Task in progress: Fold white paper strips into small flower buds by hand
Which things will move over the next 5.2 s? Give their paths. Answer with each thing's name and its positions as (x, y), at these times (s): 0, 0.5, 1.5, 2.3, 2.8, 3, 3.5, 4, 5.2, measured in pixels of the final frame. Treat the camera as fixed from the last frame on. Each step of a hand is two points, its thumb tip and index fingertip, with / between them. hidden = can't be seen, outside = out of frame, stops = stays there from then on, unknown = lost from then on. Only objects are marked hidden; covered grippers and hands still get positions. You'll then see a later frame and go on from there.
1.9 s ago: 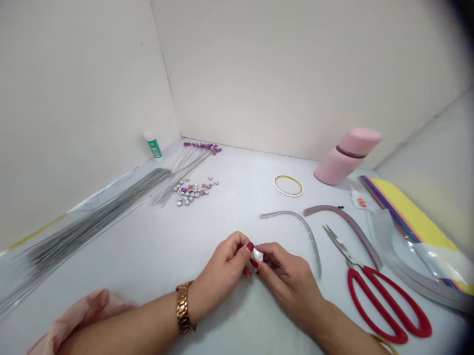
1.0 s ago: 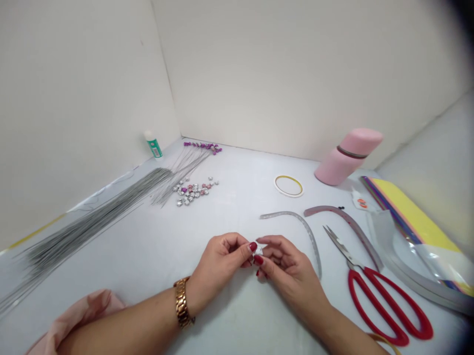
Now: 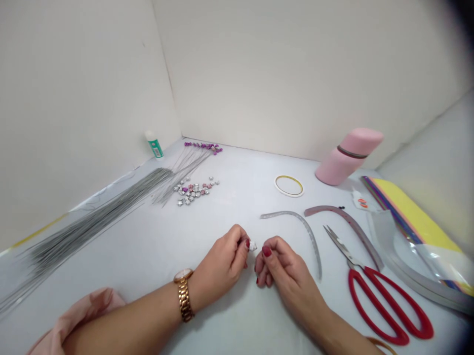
small folded white paper star: (253, 246) (256, 255) (259, 263) (259, 256) (257, 255) (254, 256) (257, 260) (259, 255) (258, 255)
left hand: (248, 244)/(251, 252) (253, 249)/(256, 260) (257, 248)/(257, 266) (255, 246)/(256, 258) (257, 245)/(256, 258) (252, 243)/(252, 257) (256, 252)/(259, 260) (258, 255)/(258, 247) (265, 263)/(256, 256)
right hand: (262, 251)/(259, 267) (262, 259)/(261, 276) (261, 249)/(256, 276) (262, 246)/(254, 269) (254, 254)/(258, 262) (253, 258)/(255, 269) (262, 252)/(260, 256) (264, 247)/(263, 261) (264, 247)/(262, 262)

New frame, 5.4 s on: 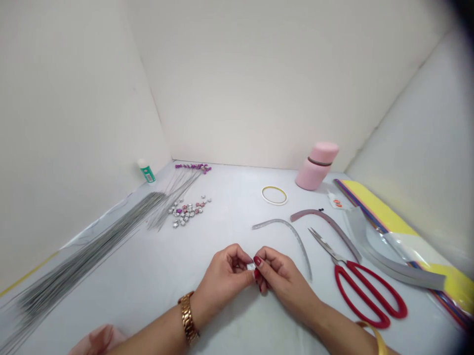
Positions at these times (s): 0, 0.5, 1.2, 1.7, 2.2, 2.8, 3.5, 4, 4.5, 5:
small folded white paper star: (252, 266) (253, 266) (253, 262) (255, 261) (247, 258) (254, 257) (258, 270) (260, 271) (263, 274) (262, 275)
red-handled scissors: (358, 279) (358, 279) (358, 279) (358, 279) (346, 273) (316, 288) (351, 274) stops
left hand: (261, 272)/(249, 267) (261, 264)/(252, 267) (256, 265)/(257, 261) (258, 262)/(255, 264) (252, 257)/(252, 254) (255, 257)/(255, 256) (258, 261)/(260, 262) (265, 271)/(265, 269) stops
right hand: (255, 257)/(258, 272) (255, 257)/(260, 273) (258, 254)/(261, 271) (260, 256)/(258, 266) (358, 281)/(344, 261) (313, 285)/(297, 256) (296, 274)/(288, 276) (264, 273)/(265, 288) (265, 275)/(267, 290) (267, 280)/(265, 280)

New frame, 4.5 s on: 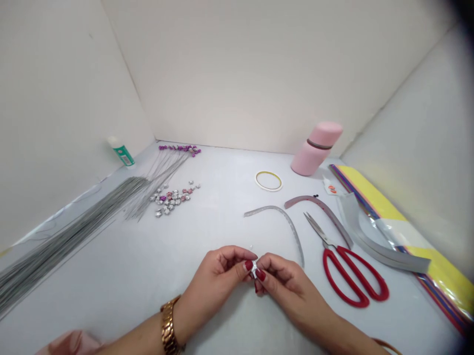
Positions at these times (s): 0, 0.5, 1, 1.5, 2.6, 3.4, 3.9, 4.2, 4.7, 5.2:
left hand: (256, 264)/(258, 263) (255, 266)/(258, 265) (260, 268)/(264, 265) (256, 264)/(258, 258) (259, 267)/(260, 263) (259, 264)/(262, 262) (257, 270)/(267, 267) (257, 269)/(266, 267) (257, 272)/(260, 279) (251, 277)/(252, 289)
right hand: (257, 270)/(258, 285) (259, 273)/(256, 274) (259, 268)/(259, 281) (262, 269)/(260, 272) (258, 268)/(263, 273) (263, 258)/(262, 267) (259, 263)/(260, 280) (260, 263)/(261, 285) (259, 268)/(261, 291) (260, 270)/(265, 294)

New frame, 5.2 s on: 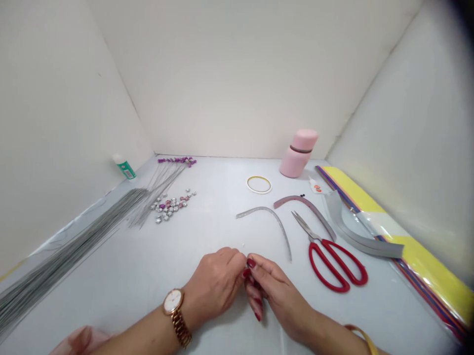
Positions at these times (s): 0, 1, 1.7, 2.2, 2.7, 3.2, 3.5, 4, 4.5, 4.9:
left hand: (240, 268)/(241, 279) (244, 261)/(249, 277) (242, 268)/(242, 276) (242, 271)/(242, 285) (243, 266)/(241, 279) (244, 263)/(248, 283) (243, 264)/(245, 282) (240, 256)/(244, 275) stops
right hand: (247, 261)/(252, 281) (249, 267)/(252, 291) (246, 264)/(248, 284) (246, 264)/(247, 283) (247, 261)/(249, 281) (250, 268)/(249, 287) (251, 273)/(252, 289) (248, 262)/(244, 269) (253, 261)/(248, 271) (252, 259)/(247, 270)

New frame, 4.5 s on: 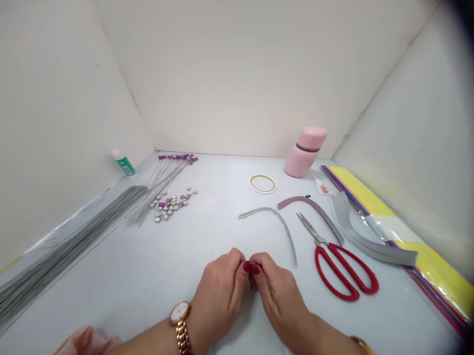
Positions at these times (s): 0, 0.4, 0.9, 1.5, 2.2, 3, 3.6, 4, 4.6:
right hand: (257, 267)/(251, 276) (256, 264)/(251, 275) (253, 268)/(251, 283) (253, 263)/(247, 268) (256, 267)/(250, 269) (253, 269)/(253, 287) (253, 263)/(249, 269) (256, 263)/(248, 263) (252, 266)/(249, 280)

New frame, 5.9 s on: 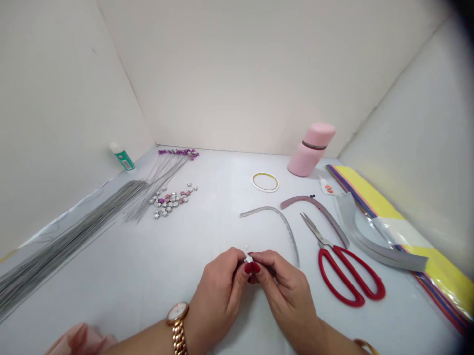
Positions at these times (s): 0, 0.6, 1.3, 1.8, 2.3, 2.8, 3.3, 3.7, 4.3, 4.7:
small folded white paper star: (249, 259) (248, 264) (250, 262) (252, 266) (254, 276) (250, 267) (253, 266) (254, 271) (253, 260) (253, 260)
left hand: (247, 265)/(251, 277) (246, 266)/(250, 283) (247, 266)/(251, 282) (248, 274)/(248, 286) (245, 283)/(250, 301) (248, 269)/(255, 286) (248, 270)/(250, 280) (247, 276)/(250, 293) (249, 266)/(259, 267) (246, 269)/(255, 279)
right hand: (258, 266)/(249, 262) (254, 268)/(249, 278) (257, 265)/(250, 270) (258, 272)/(251, 275) (263, 284)/(255, 294) (261, 267)/(251, 263) (261, 270)/(255, 269) (261, 277)/(254, 286) (258, 255)/(255, 278) (256, 254)/(256, 280)

